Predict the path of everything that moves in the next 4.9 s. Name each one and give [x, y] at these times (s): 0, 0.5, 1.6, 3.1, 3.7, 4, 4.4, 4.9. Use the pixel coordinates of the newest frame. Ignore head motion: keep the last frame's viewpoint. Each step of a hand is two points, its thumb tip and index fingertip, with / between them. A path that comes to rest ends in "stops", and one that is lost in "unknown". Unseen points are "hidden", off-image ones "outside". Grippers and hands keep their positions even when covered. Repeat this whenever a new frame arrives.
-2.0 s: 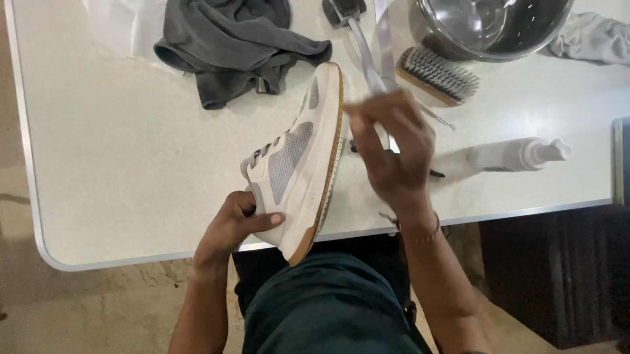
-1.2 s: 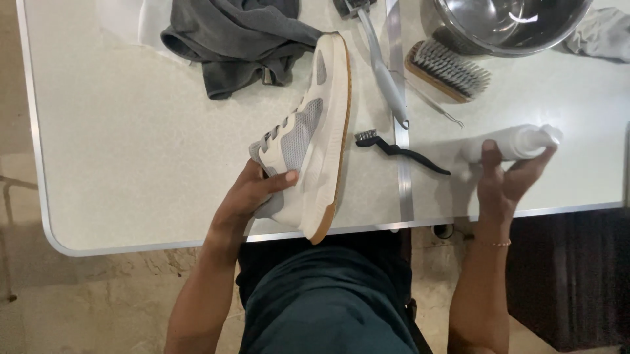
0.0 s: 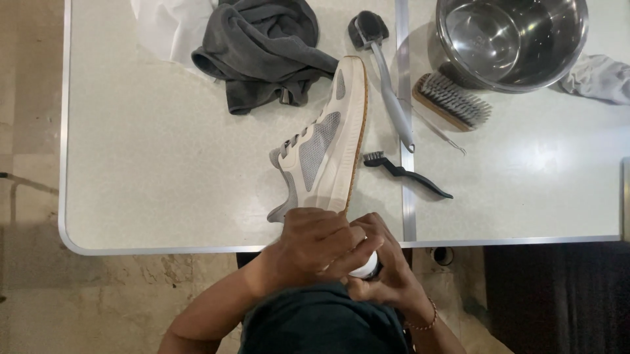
white and grey sneaker: [325, 148] [325, 148] [325, 148] [315, 124] [317, 99] [319, 98] [312, 97] [312, 97]
white foam pump bottle: [364, 264] [363, 261] [364, 272] [390, 201] [366, 177] [361, 178] [360, 171] [360, 171]
left hand: [375, 237]/[360, 243] [383, 279]/[380, 251] [381, 268]/[382, 251] [323, 173]/[311, 135] [313, 138]/[306, 108] [322, 141]/[314, 112] [322, 140]/[311, 117] [326, 143]/[312, 126]
right hand: [342, 276]/[347, 243] [350, 247]/[349, 217] [345, 279]/[358, 236] [366, 199]/[397, 176] [347, 174]/[362, 145] [344, 175]/[359, 146] stops

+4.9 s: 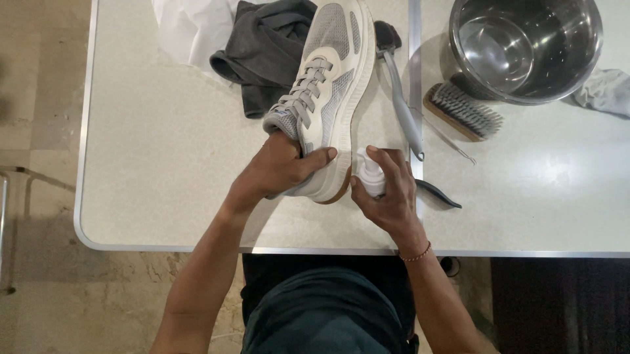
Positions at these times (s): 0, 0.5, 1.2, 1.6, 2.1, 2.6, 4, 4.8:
white and grey sneaker: [327, 100] [330, 100] [331, 100] [333, 100] [333, 101] [335, 101] [334, 155] [331, 143]
white foam pump bottle: [370, 175] [372, 175] [373, 174] [373, 173] [373, 173] [371, 173] [371, 203] [366, 200]
left hand: [338, 146]/[324, 129] [345, 143]/[330, 127] [343, 141]/[336, 126] [346, 140]/[338, 130] [346, 140]/[338, 140] [345, 142]/[338, 143] [324, 185]/[329, 159] [323, 175]/[329, 148]
right hand: [352, 177]/[369, 145] [357, 174]/[372, 142] [353, 176]/[373, 144] [355, 173]/[373, 142] [352, 173]/[374, 142] [353, 174]/[371, 141] [354, 203]/[365, 171] [351, 201]/[355, 179]

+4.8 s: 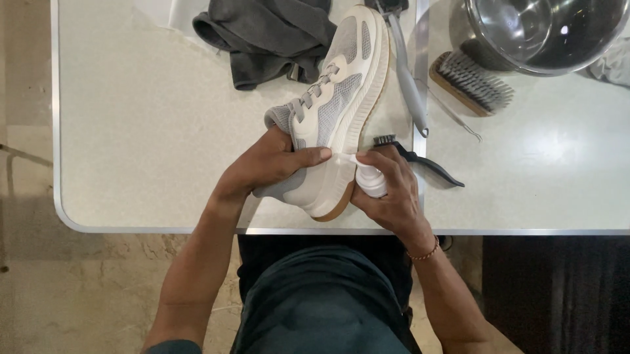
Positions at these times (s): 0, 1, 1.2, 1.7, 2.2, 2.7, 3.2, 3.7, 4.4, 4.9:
white foam pump bottle: [370, 179] [378, 199] [378, 200] [375, 203] [374, 203] [388, 205] [402, 206] [404, 203] [549, 176] [534, 179]
left hand: [324, 151]/[331, 122] [330, 145]/[330, 120] [334, 144]/[333, 117] [340, 150]/[334, 122] [336, 151]/[332, 120] [331, 150]/[329, 119] [333, 150]/[327, 117] [331, 150]/[328, 119] [323, 141]/[323, 116] [320, 144]/[311, 109]
right hand: [353, 180]/[359, 156] [361, 196]/[368, 173] [363, 197]/[367, 177] [359, 199]/[355, 186] [359, 197]/[362, 180] [371, 206]/[374, 191] [402, 202]/[404, 165] [413, 210]/[398, 180] [599, 167]/[586, 163] [569, 173]/[596, 164]

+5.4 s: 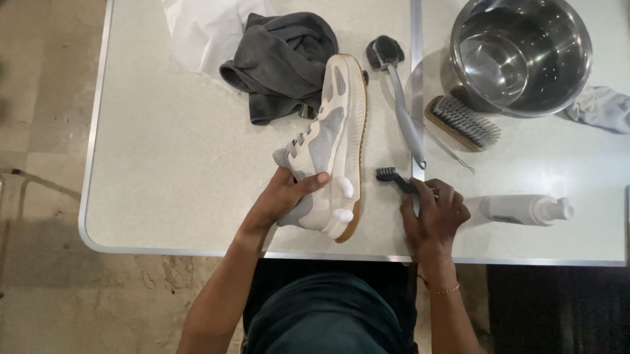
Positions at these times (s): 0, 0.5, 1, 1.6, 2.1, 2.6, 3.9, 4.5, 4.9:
small black brush: [411, 188] [429, 200] [624, 60] [534, 57] [557, 37] [626, 16] [596, 38] [572, 49] [571, 67]
right hand: [407, 199]/[417, 181] [435, 216]/[437, 200] [627, 72]/outside [532, 64]/[530, 54] [559, 43]/[559, 49] [619, 17]/[611, 52] [592, 38]/[586, 59] [574, 56]/[571, 71] [563, 67]/[576, 72]

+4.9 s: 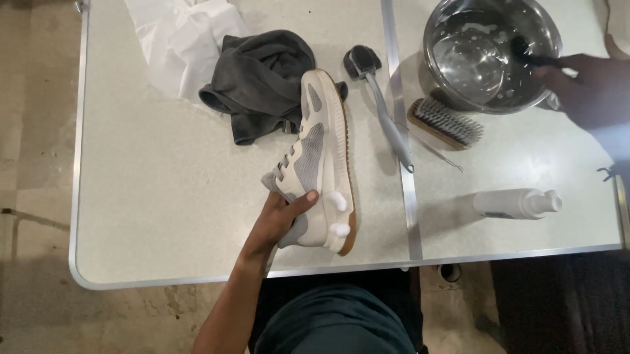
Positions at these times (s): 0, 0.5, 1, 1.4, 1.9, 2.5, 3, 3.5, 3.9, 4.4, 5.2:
small black brush: [546, 62] [558, 61] [557, 66] [558, 62] [445, 168] [373, 181] [352, 213] [366, 178] [366, 176] [357, 215] [357, 211]
left hand: [316, 193]/[313, 164] [318, 189]/[320, 165] [317, 188]/[320, 163] [316, 187]/[326, 169] [314, 180]/[316, 156] [322, 193]/[329, 174] [321, 193]/[327, 172] [324, 194]/[331, 174] [325, 194]/[332, 175] [324, 195]/[323, 166] [321, 195]/[326, 171]
right hand: [538, 63]/[552, 66] [555, 67]/[578, 109] [554, 79]/[562, 96] [560, 70]/[556, 77] [453, 141]/[465, 154] [349, 183]/[390, 173] [327, 217]/[368, 205] [344, 178]/[380, 173] [346, 176]/[378, 171] [334, 216]/[365, 211] [336, 212]/[369, 210]

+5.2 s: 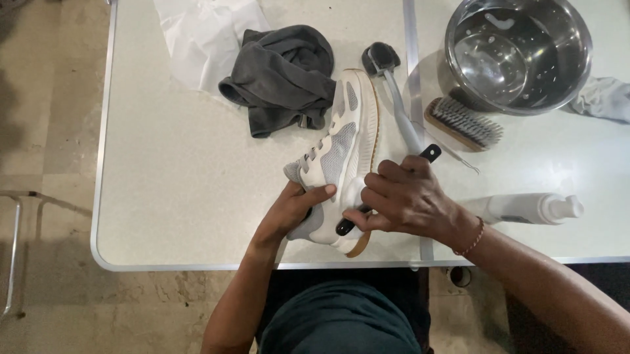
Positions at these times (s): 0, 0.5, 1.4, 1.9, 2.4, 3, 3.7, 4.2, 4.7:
small black brush: [368, 206] [380, 180] [367, 219] [390, 173] [384, 205] [400, 179] [399, 201] [399, 188] [388, 218]
right hand: [347, 205]/[380, 205] [358, 177]/[392, 179] [344, 222]/[373, 218] [369, 168]/[403, 175] [361, 204]/[393, 204] [380, 174]/[410, 176] [378, 199]/[409, 203] [380, 183]/[410, 189] [367, 215]/[401, 218]

